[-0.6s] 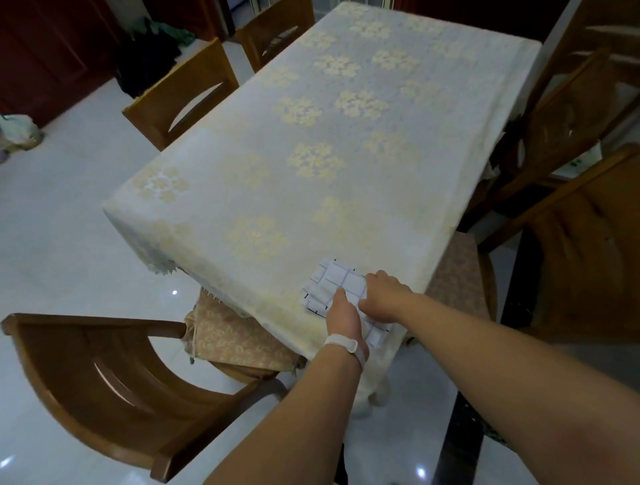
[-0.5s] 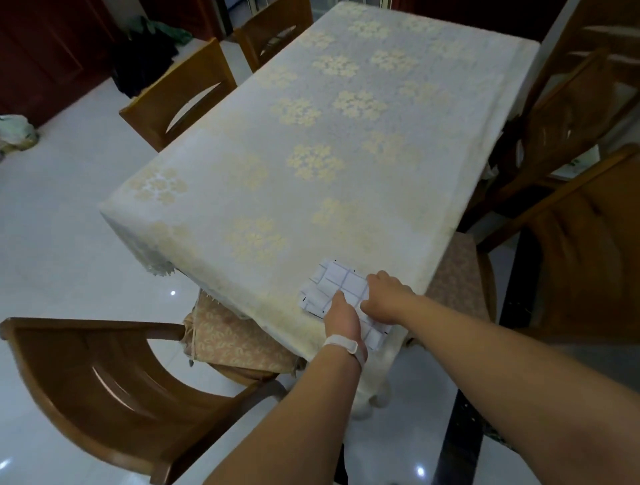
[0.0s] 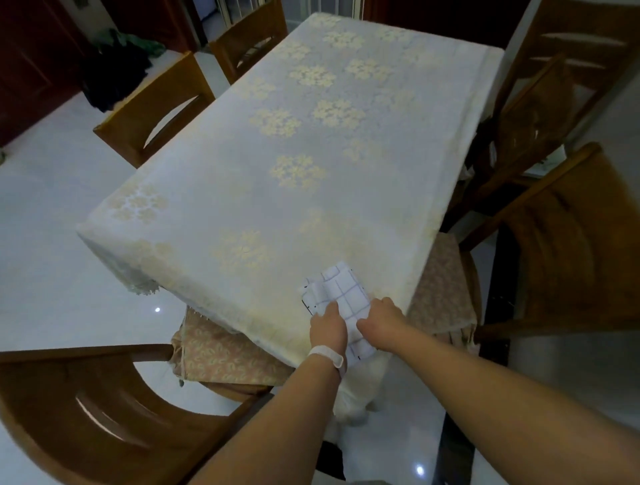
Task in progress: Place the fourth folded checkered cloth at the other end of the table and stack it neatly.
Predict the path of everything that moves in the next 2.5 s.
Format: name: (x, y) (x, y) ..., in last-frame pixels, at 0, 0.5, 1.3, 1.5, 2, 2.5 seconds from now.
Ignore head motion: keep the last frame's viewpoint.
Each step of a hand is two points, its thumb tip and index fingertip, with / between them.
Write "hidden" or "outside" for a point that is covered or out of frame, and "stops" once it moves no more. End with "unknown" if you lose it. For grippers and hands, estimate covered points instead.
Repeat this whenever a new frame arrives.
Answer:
folded white checkered cloth: (342, 309) (355, 321) stops
left hand: (339, 302)/(341, 313) (340, 302)/(340, 307) (307, 331)/(308, 344) (315, 335)/(316, 349) (333, 333)/(333, 342) (322, 329)/(309, 339)
right hand: (361, 321)/(369, 312) (357, 342)/(360, 344) (392, 287)/(407, 273) (379, 276)/(391, 265) (367, 286)/(379, 283) (377, 285)/(391, 275)

